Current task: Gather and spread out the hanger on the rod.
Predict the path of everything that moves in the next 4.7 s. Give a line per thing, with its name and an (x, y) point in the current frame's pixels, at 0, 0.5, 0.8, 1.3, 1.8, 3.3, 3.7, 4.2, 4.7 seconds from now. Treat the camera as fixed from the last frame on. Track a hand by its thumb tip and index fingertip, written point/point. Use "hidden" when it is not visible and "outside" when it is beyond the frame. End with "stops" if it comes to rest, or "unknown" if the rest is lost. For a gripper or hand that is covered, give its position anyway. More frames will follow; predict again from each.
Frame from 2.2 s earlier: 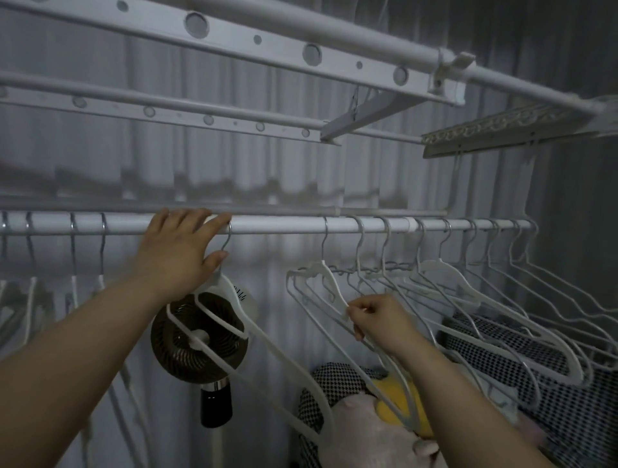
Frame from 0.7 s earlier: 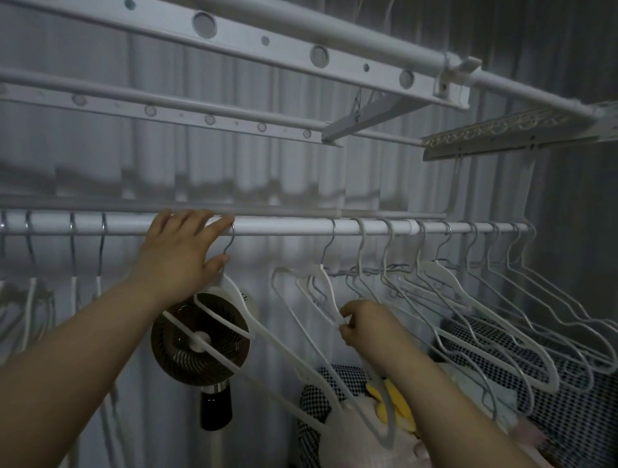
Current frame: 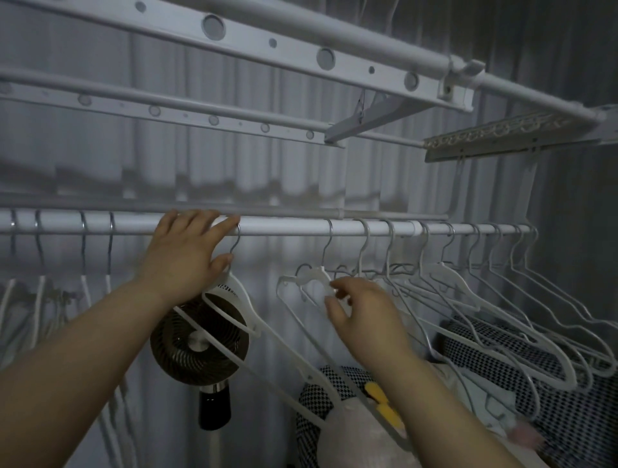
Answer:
white plastic hanger: (340, 333) (361, 332) stops
white plastic hanger: (259, 338) (257, 338) (291, 334) (307, 335) (312, 334) (335, 335) stops
white plastic hanger: (116, 357) (116, 357) (116, 357) (116, 357) (116, 357) (109, 368) (239, 343) (257, 340) (276, 340)
left hand: (231, 258)/(224, 231) (221, 251)/(214, 233) (222, 253)/(210, 236) (227, 252)/(216, 233) (231, 250)/(220, 230) (75, 241)/(89, 203) (94, 247)/(91, 224) (111, 255)/(106, 227) (112, 255)/(110, 214)
right hand: (323, 287)/(326, 267) (279, 350)/(273, 351) (307, 333)/(314, 359) (322, 334)/(320, 348) (329, 331)/(328, 349) (151, 364)/(118, 379) (264, 340)/(257, 332) (289, 336)/(278, 321) (302, 339)/(290, 326)

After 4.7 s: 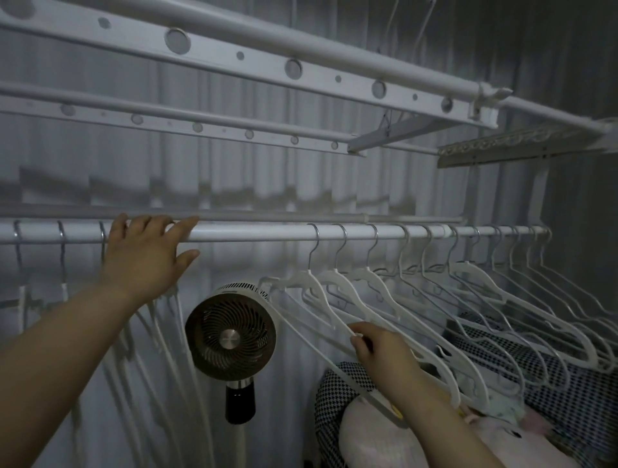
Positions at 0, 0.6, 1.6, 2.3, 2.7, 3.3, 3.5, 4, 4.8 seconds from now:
white plastic hanger: (185, 352) (185, 352) (185, 352) (197, 355) (258, 341) (279, 340) (276, 339) (256, 350) (256, 350)
white plastic hanger: hidden hidden hidden (139, 354) (139, 354) (139, 354) (139, 354) (139, 354) (82, 369)
left hand: (186, 260)/(184, 225) (177, 256)/(172, 222) (150, 252)/(136, 230) (137, 259)/(126, 234) (149, 261)/(136, 237) (166, 261)/(152, 236) (164, 260)/(149, 233) (128, 265)/(113, 229) (103, 266)/(100, 230)
right hand: (352, 330)/(339, 320) (343, 329)/(331, 322) (258, 305)/(258, 286) (210, 350)/(192, 357) (271, 336)/(262, 333) (293, 334)/(287, 333) (291, 336)/(285, 334) (280, 309)/(292, 284) (131, 380)/(118, 361)

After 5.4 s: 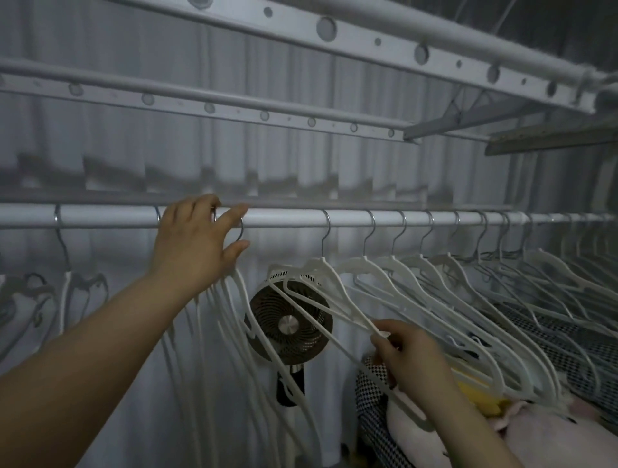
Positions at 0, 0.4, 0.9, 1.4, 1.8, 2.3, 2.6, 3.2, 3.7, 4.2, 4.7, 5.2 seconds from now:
white plastic hanger: (350, 326) (354, 326) (339, 328) (368, 335) stops
white plastic hanger: (263, 343) (263, 343) (263, 343) (263, 343) (263, 343) (263, 343) (249, 348) (288, 336) (306, 338) (302, 341) (317, 344) (317, 344)
white plastic hanger: hidden hidden hidden hidden (200, 358) (200, 358) (200, 358) (200, 358) (200, 358) (200, 358) (200, 358) (186, 376)
left hand: (246, 244)/(232, 224) (238, 246)/(223, 223) (231, 242)/(217, 219) (236, 245)/(225, 209) (215, 241)/(208, 212) (204, 240)/(200, 211) (193, 247)/(189, 214) (189, 247)/(187, 213) (195, 249)/(194, 215) (220, 248)/(204, 217) (193, 234)/(192, 197) (180, 229)/(194, 191)
right hand: (372, 331)/(358, 324) (377, 331)/(364, 323) (364, 330)/(351, 324) (370, 306)/(375, 278) (256, 340)/(263, 315) (199, 373)/(220, 329) (251, 358)/(237, 334) (293, 346)/(278, 336) (308, 344)/(291, 326) (303, 337)/(303, 312) (189, 358)/(218, 299) (156, 380)/(186, 339)

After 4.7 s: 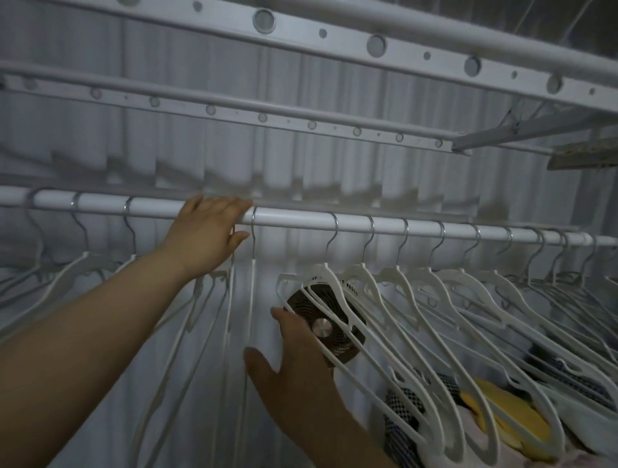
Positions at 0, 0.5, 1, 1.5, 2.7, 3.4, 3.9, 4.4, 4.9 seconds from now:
white plastic hanger: (247, 343) (230, 354) (245, 340) (252, 333) (272, 333) (276, 347) stops
white plastic hanger: (226, 345) (226, 345) (226, 345) (226, 345) (226, 345) (209, 339) (217, 340) (217, 340) (178, 337)
left hand: (244, 231)/(246, 198) (234, 226)/(248, 193) (227, 227)/(235, 181) (223, 221)/(231, 191) (219, 232)/(220, 202) (199, 222)/(204, 191) (171, 222)/(179, 188) (169, 225)/(173, 193) (170, 231)/(176, 195)
right hand: (235, 338)/(262, 290) (207, 354)/(231, 323) (235, 358)/(237, 331) (272, 353)/(249, 339) (297, 348)/(276, 340) (176, 336)/(205, 297) (217, 345)/(220, 322) (222, 341)/(226, 320) (166, 324)/(201, 268)

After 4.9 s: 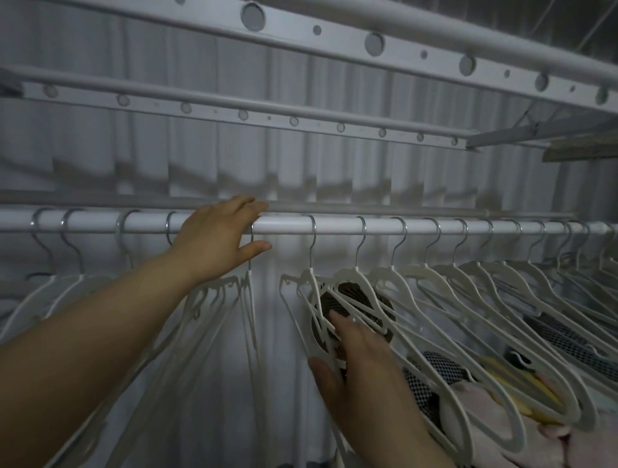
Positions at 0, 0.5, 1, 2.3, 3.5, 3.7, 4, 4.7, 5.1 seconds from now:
white plastic hanger: (254, 352) (254, 352) (259, 349) (265, 360) (286, 372) stops
white plastic hanger: hidden (145, 364) (145, 364) (145, 364) (145, 364) (145, 364) (159, 360) (171, 366) (184, 362)
left hand: (274, 248)/(260, 210) (218, 229)/(212, 205) (206, 223)/(209, 196) (202, 225)/(204, 198) (165, 232)/(187, 200) (153, 230)/(177, 197) (147, 227)/(169, 197) (133, 225)/(157, 196) (138, 224)/(162, 194)
right hand: (307, 340)/(322, 283) (207, 361)/(234, 293) (248, 357)/(254, 310) (260, 363)/(255, 315) (126, 368)/(179, 304) (157, 380)/(180, 336) (186, 374)/(199, 336) (189, 375)/(196, 336) (201, 373)/(205, 330)

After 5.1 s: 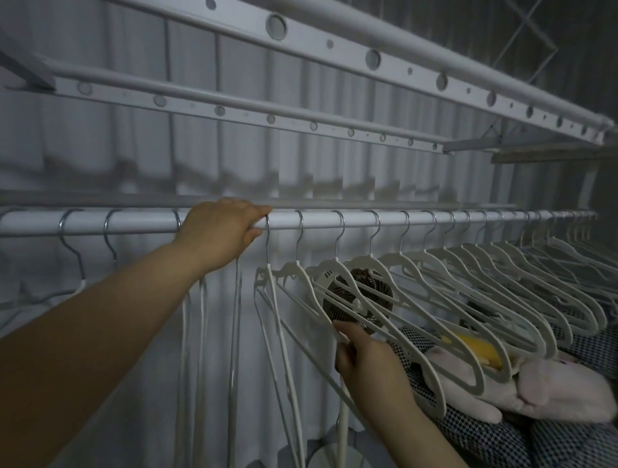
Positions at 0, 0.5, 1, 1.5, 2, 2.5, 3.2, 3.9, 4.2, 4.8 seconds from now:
white plastic hanger: (319, 328) (329, 338) stops
white plastic hanger: (278, 343) (278, 343) (274, 345) (247, 351) (248, 352) (263, 351) (261, 353) (186, 383) stops
thin grey wire hanger: (235, 343) (235, 343) (235, 343) (235, 343) (235, 343) (235, 343) (235, 343) (235, 343) (123, 386) (208, 367)
left hand: (264, 222)/(274, 196) (255, 226)/(254, 193) (208, 226)/(211, 191) (128, 230)/(129, 193) (122, 230)/(125, 193) (142, 232)/(143, 197) (147, 235)/(143, 191) (89, 228)/(107, 194) (93, 227)/(108, 189) (86, 229)/(102, 193)
right hand: (343, 332)/(329, 302) (282, 320)/(284, 276) (270, 341)/(275, 302) (245, 350)/(243, 307) (246, 349)/(245, 306) (264, 346)/(261, 305) (255, 329)/(269, 291) (82, 361)/(148, 313) (126, 373)/(142, 322) (202, 353)/(212, 314)

